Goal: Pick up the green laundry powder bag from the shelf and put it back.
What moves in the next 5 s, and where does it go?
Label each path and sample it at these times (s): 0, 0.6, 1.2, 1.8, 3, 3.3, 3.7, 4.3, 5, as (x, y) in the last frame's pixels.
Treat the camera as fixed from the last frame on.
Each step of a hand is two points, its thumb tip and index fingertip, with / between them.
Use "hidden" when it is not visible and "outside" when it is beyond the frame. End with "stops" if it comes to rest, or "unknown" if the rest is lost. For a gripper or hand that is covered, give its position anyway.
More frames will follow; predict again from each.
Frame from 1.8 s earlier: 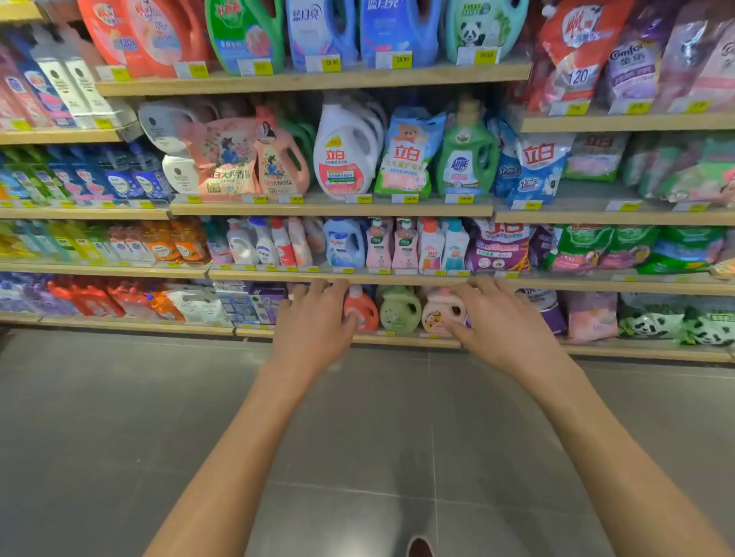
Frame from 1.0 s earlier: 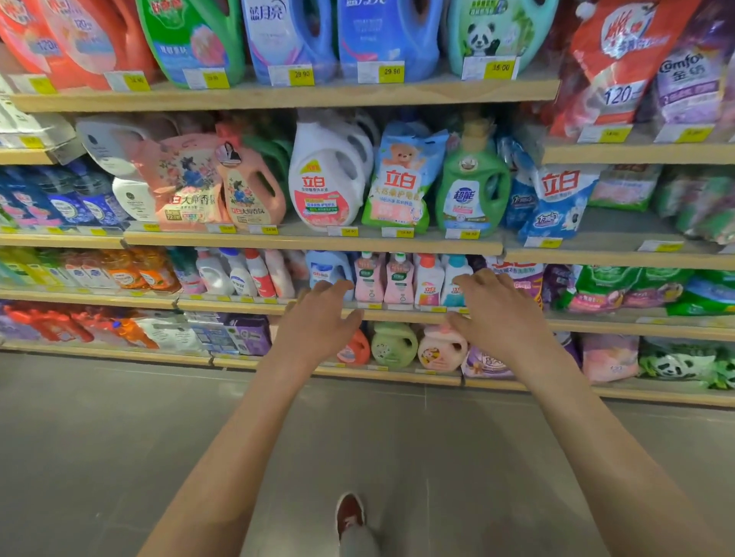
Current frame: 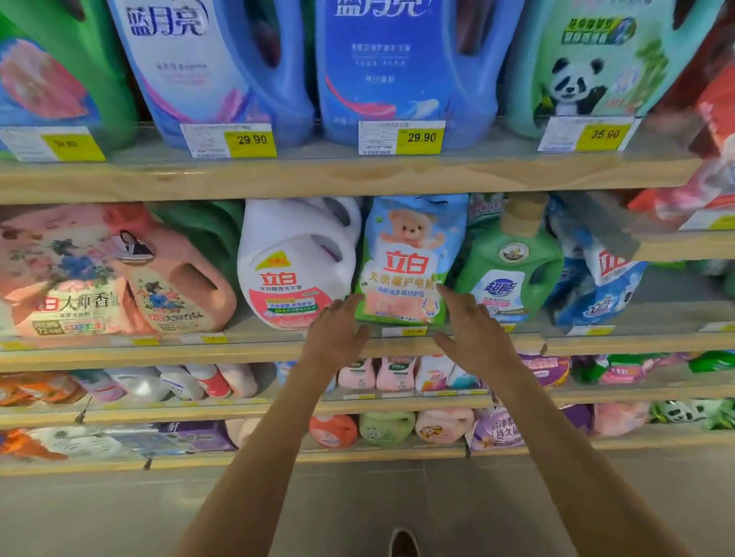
green and blue laundry powder bag with teddy bear: (408, 262) (408, 263) (408, 266) (403, 271) (360, 431) (404, 452) (568, 496) outside outside
left hand: (364, 326)/(361, 297) (406, 300)/(368, 263) (397, 317)/(372, 263) (390, 311)/(365, 268) (287, 450)/(290, 385) (322, 474)/(326, 394) (470, 502)/(466, 419) outside outside
right hand: (433, 333)/(441, 284) (415, 308)/(433, 264) (415, 309)/(430, 268) (426, 310)/(431, 275) (395, 508)/(420, 430) (438, 539)/(465, 463) outside/(642, 525) outside outside

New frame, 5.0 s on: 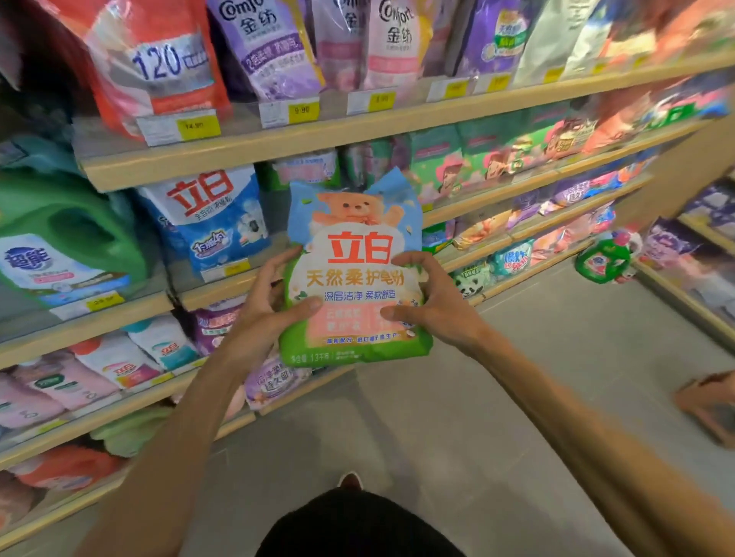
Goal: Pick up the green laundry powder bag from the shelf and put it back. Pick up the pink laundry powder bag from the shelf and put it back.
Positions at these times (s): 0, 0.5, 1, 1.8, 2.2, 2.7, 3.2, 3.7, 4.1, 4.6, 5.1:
green and blue laundry powder bag with teddy bear: (357, 271) (358, 220) (339, 191) (327, 198) (330, 196) (326, 191) (326, 191) (326, 191) (326, 191) hidden hidden
left hand: (327, 305)/(305, 252) (353, 243)/(324, 209) (343, 204)/(302, 170) (327, 215)/(295, 182) (331, 227)/(299, 180) (313, 242)/(296, 205) (290, 257)/(266, 236) (188, 313)/(143, 294) (62, 445)/outside outside outside
right hand: (386, 315)/(397, 271) (387, 245)/(391, 211) (368, 188)/(371, 169) (361, 212)/(354, 180) (364, 216)/(353, 182) (372, 220)/(365, 209) (364, 247)/(355, 226) (281, 267)/(256, 237) (167, 335)/(125, 304) outside outside

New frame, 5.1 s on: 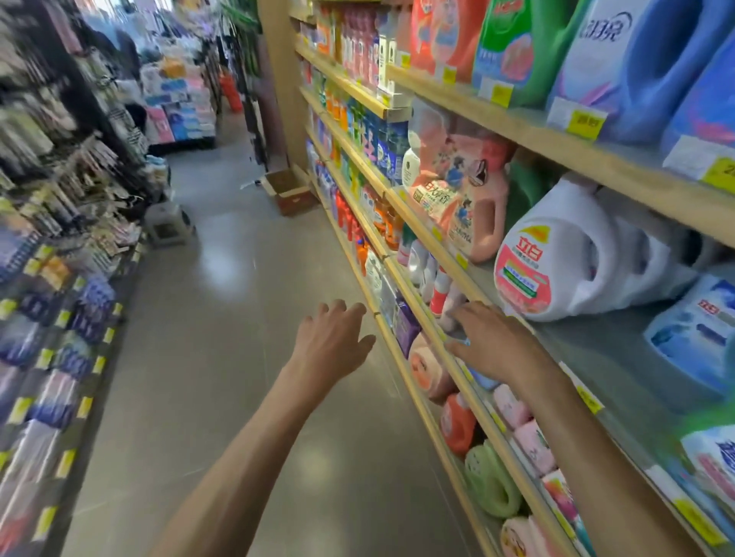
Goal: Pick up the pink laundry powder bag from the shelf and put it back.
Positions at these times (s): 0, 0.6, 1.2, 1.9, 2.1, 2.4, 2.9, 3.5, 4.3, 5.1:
pink floral laundry powder bag: (442, 186) (442, 186) (442, 186) (442, 186) (442, 186) (445, 176) (426, 151) (384, 142) (312, 168) (246, 157)
left hand: (375, 333)/(363, 305) (327, 251)/(323, 235) (353, 199)/(363, 182) (410, 189)/(429, 171) (415, 193)/(434, 177) (424, 181)/(436, 175) (413, 144)/(420, 148) (379, 142)/(381, 141) (302, 159)/(314, 173) (259, 144)/(260, 157)
right hand: (446, 339)/(449, 312) (372, 253)/(379, 239) (390, 212)/(403, 207) (427, 199)/(447, 194) (431, 197)/(452, 193) (435, 204)/(453, 195) (423, 179)/(443, 166) (367, 170)/(385, 159) (304, 196)/(320, 188) (229, 186)/(234, 173)

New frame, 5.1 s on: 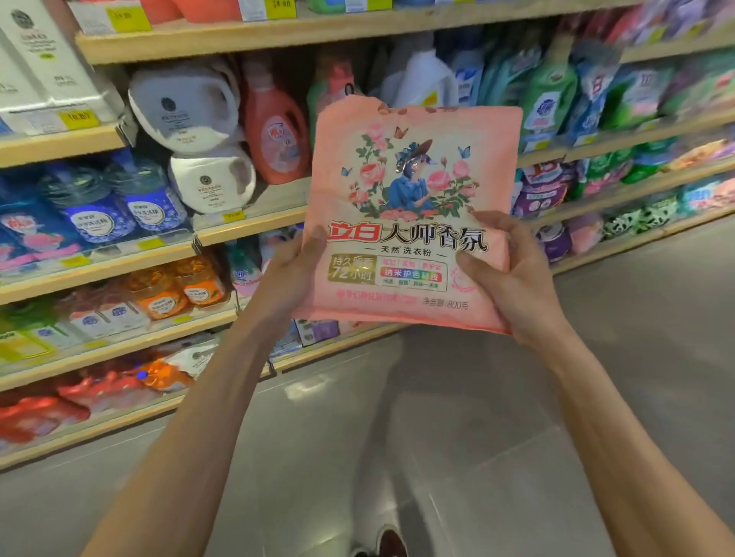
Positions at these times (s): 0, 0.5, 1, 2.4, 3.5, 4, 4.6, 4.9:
pink floral laundry powder bag: (411, 216) (563, 257) outside outside outside outside outside outside
left hand: (324, 225)/(347, 236) (451, 258)/(467, 265) (680, 221)/(688, 233) outside outside outside outside outside
right hand: (455, 260)/(475, 219) (612, 321)/(646, 289) outside outside outside outside outside outside

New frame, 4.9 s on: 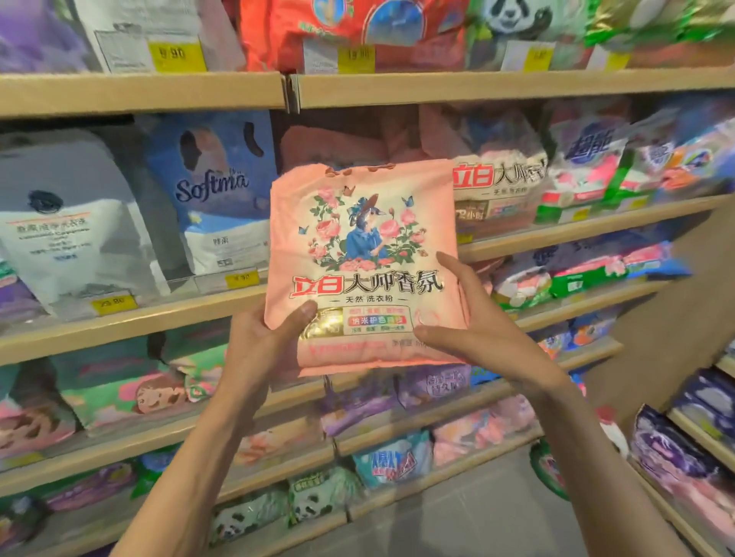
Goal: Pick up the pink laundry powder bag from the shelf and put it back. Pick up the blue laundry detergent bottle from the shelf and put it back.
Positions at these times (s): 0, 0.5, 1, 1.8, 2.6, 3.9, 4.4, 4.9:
pink floral laundry powder bag: (365, 266) (372, 177) (360, 174) (350, 179) (352, 184) hidden hidden hidden
left hand: (313, 307)/(312, 302) (360, 239)/(299, 181) (347, 231)/(300, 196) (329, 241)/(305, 210) (296, 281)/(286, 256) unknown
right hand: (413, 330)/(434, 250) (407, 227)/(418, 173) (383, 217)/(399, 199) (384, 229)/(394, 196) (390, 279)/(388, 244) outside unknown

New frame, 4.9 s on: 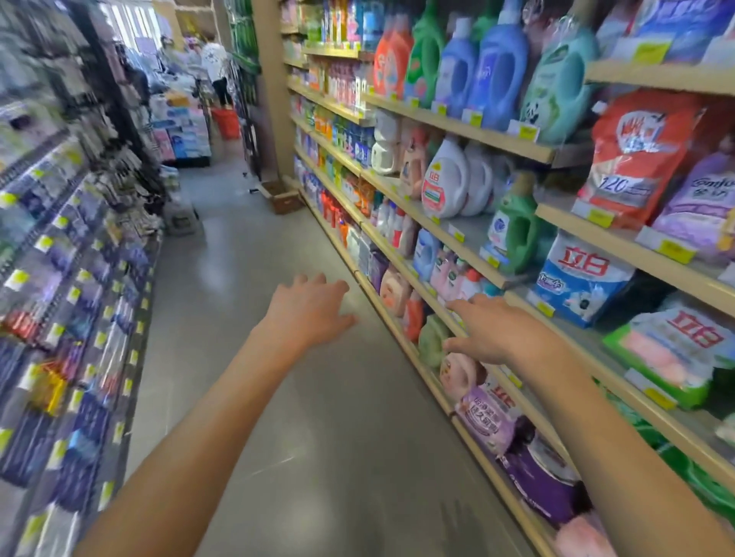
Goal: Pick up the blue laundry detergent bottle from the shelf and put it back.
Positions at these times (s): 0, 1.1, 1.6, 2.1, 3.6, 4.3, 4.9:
left hand: (358, 315)/(347, 284) (320, 187)/(316, 179) (316, 182)/(316, 177) (331, 178)/(334, 173) (407, 253)/(416, 243) (416, 266)/(424, 251) (409, 263)/(419, 250)
right hand: (444, 342)/(449, 308) (353, 207)/(361, 198) (342, 201)/(352, 191) (349, 199)/(360, 194) (415, 249)/(430, 239) (420, 255)/(441, 241) (409, 256)/(424, 241)

